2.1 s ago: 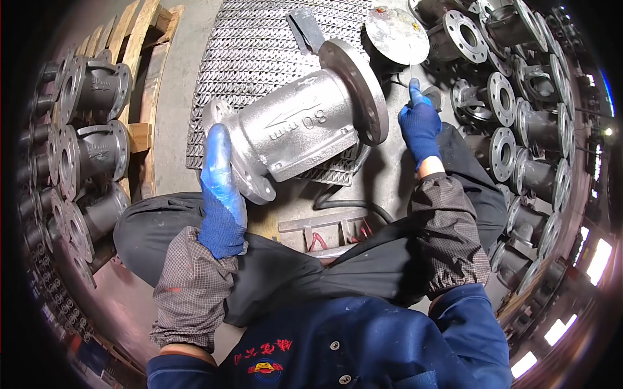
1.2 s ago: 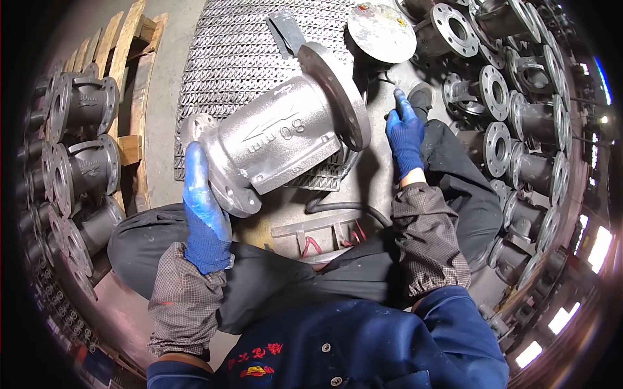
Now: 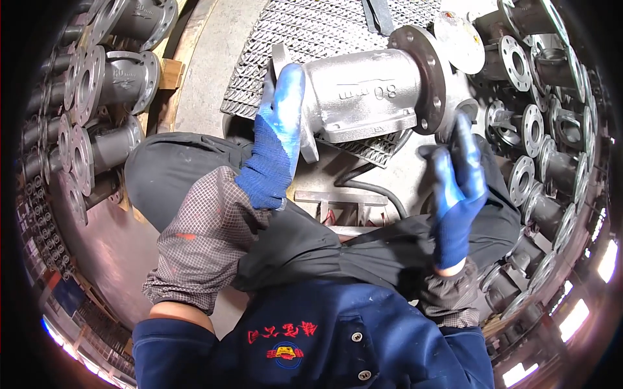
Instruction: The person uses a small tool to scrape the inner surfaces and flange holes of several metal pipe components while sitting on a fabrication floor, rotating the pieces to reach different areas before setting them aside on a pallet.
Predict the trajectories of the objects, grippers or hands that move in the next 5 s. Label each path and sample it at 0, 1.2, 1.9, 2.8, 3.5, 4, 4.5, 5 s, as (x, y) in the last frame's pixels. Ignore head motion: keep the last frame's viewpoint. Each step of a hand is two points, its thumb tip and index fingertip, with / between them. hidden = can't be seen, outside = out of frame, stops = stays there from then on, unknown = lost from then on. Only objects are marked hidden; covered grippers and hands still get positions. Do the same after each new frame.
gray flanged metal valve body: (360, 95) (362, 93) (363, 93) (362, 93) (363, 93) (361, 93) (361, 92) (350, 80)
long thin metal scraper: (461, 160) (393, 162) (390, 161) (390, 161) (387, 159) (395, 166) (396, 161) (493, 117)
left hand: (295, 69)/(304, 68) (279, 77)/(300, 71) (288, 75)/(305, 69) (290, 71)/(307, 67) (285, 74)/(305, 71) (285, 72)/(304, 67) (288, 72)/(302, 68) (275, 41)/(295, 46)
right hand: (446, 152)/(463, 120) (383, 170)/(384, 129) (383, 168)/(382, 127) (381, 168)/(380, 125) (377, 161)/(378, 123) (387, 168)/(389, 128) (389, 165)/(387, 126) (492, 115)/(500, 84)

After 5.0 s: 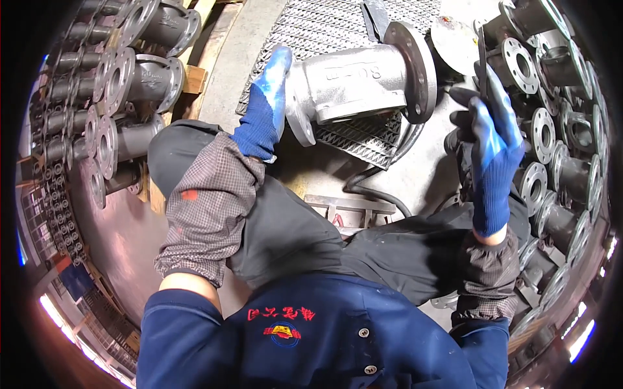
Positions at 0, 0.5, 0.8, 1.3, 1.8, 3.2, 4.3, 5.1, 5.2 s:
gray flanged metal valve body: (352, 84) (354, 79) (356, 87) (354, 103) (351, 101) (358, 107) stops
long thin metal scraper: (484, 107) (435, 104) (436, 119) (442, 135) (387, 189) stops
left hand: (284, 50)/(304, 54) (282, 37)/(304, 37) (283, 58)/(300, 51) (300, 96)/(293, 74) (296, 94)/(318, 90) (300, 108)/(305, 94) (284, 106)/(303, 95) stops
right hand: (481, 105)/(488, 73) (436, 74)/(439, 61) (438, 95)/(439, 80) (449, 121)/(443, 106) (384, 182)/(383, 151) (386, 168)/(375, 146) stops

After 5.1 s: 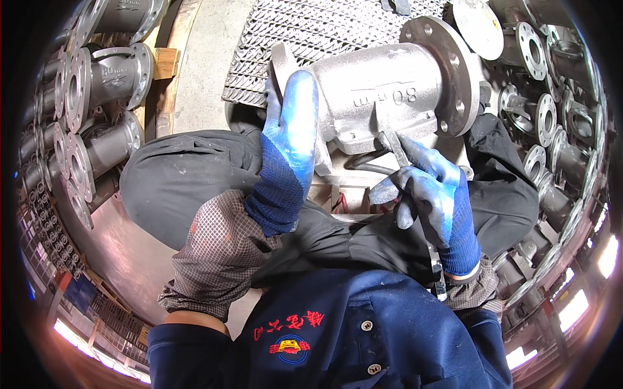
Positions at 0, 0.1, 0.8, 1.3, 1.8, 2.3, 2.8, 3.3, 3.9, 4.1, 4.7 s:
long thin metal scraper: (415, 194) (415, 194) (420, 178) (419, 178) (418, 178) (461, 171) (450, 161) (449, 163) (457, 163) (476, 153) (472, 149)
right hand: (413, 171)/(394, 143) (412, 172)/(393, 143) (409, 172)/(408, 131) (406, 175)/(406, 131) (410, 175)/(405, 132) (444, 163)/(447, 120) (436, 152)/(421, 116) (434, 148)/(415, 117) (441, 148)/(422, 112) (463, 141)/(443, 106) (463, 140)/(427, 104)

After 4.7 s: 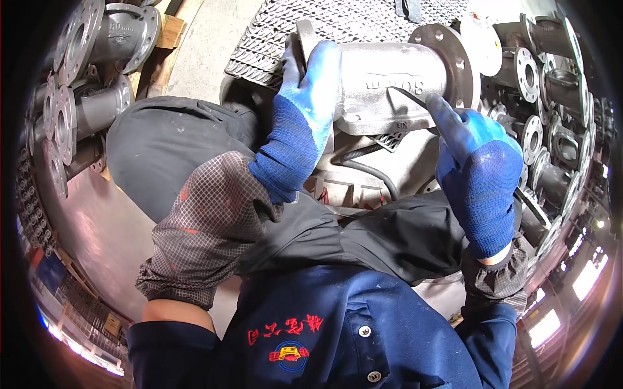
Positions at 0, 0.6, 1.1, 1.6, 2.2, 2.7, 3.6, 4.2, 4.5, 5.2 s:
gray flanged metal valve body: (389, 84) (390, 84) (390, 84) (391, 84) (390, 83) (388, 84) (384, 80) (373, 77) (376, 78) (382, 74)
long thin metal scraper: (471, 144) (471, 143) (472, 140) (472, 139) (472, 138) (483, 136) (501, 105) (455, 45) (464, 36) (505, 93)
left hand: (285, 51)/(322, 46) (300, 52)/(326, 47) (307, 58)/(325, 47) (316, 59)/(327, 46) (293, 53)/(330, 45) (314, 64)/(313, 45) (331, 51)/(322, 45) (311, 33)/(313, 31) (311, 34)/(312, 31) (314, 25)/(316, 23)
right hand: (462, 136)/(435, 98) (461, 132)/(434, 97) (461, 133)/(435, 96) (461, 132)/(432, 96) (461, 130)/(435, 96) (470, 123)/(453, 88) (494, 100)/(502, 75) (393, 67)/outside (403, 48)/outside (506, 69)/(508, 52)

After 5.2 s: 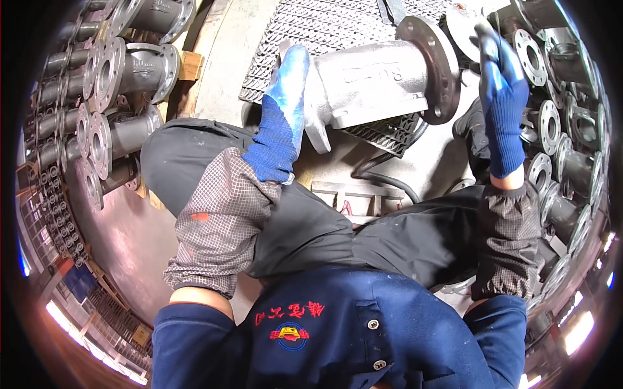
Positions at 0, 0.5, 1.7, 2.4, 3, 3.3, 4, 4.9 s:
gray flanged metal valve body: (370, 82) (361, 83) (385, 89) (358, 100) (396, 99) (402, 112) (414, 86) (363, 81)
long thin metal scraper: (492, 73) (444, 102) (430, 123) (427, 125) (508, 121) (465, 107) (518, 138) (431, 141)
left hand: (296, 50)/(305, 47) (280, 52)/(305, 45) (387, 87)/(397, 25) (300, 52)/(311, 38) (317, 28)/(340, 18) (379, 76)/(387, 27) (420, 100)/(423, 21) (377, 109)/(398, 32)
right hand: (485, 47)/(485, 29) (433, 80)/(425, 69) (436, 87)/(424, 74) (412, 106)/(417, 79) (520, 75)/(501, 56) (458, 78)/(447, 52) (549, 95)/(524, 65) (428, 70)/(413, 47)

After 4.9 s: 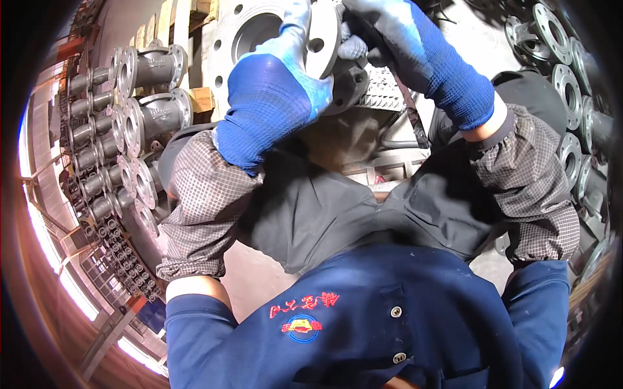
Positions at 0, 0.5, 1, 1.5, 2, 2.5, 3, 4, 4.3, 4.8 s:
gray flanged metal valve body: (307, 53) (285, 67) (274, 69) (270, 70) (266, 73) (268, 73) (268, 74) (268, 63) stops
long thin metal scraper: (397, 78) (439, 25) (432, 103) (437, 102) (455, 81) (452, 57) (436, 87) (427, 41) (414, 30) (448, 78)
left hand: (333, 71)/outside (248, 76)/(223, 26) (239, 66)/(209, 23) (242, 59)/(209, 20) (237, 58)/(213, 15) (235, 61)/(215, 22) (250, 63)/(225, 23) (244, 51)/(222, 23) (244, 47)/(224, 21) (239, 46)/(208, 28)
right hand: (349, 14)/(330, 3) outside (426, 91)/(399, 65) (422, 94)/(389, 63) (432, 78)/(394, 54) (420, 63)/(393, 57) (430, 87)/(398, 68) (371, 35)/(386, 21) outside/(380, 7) (416, 55)/(415, 79)

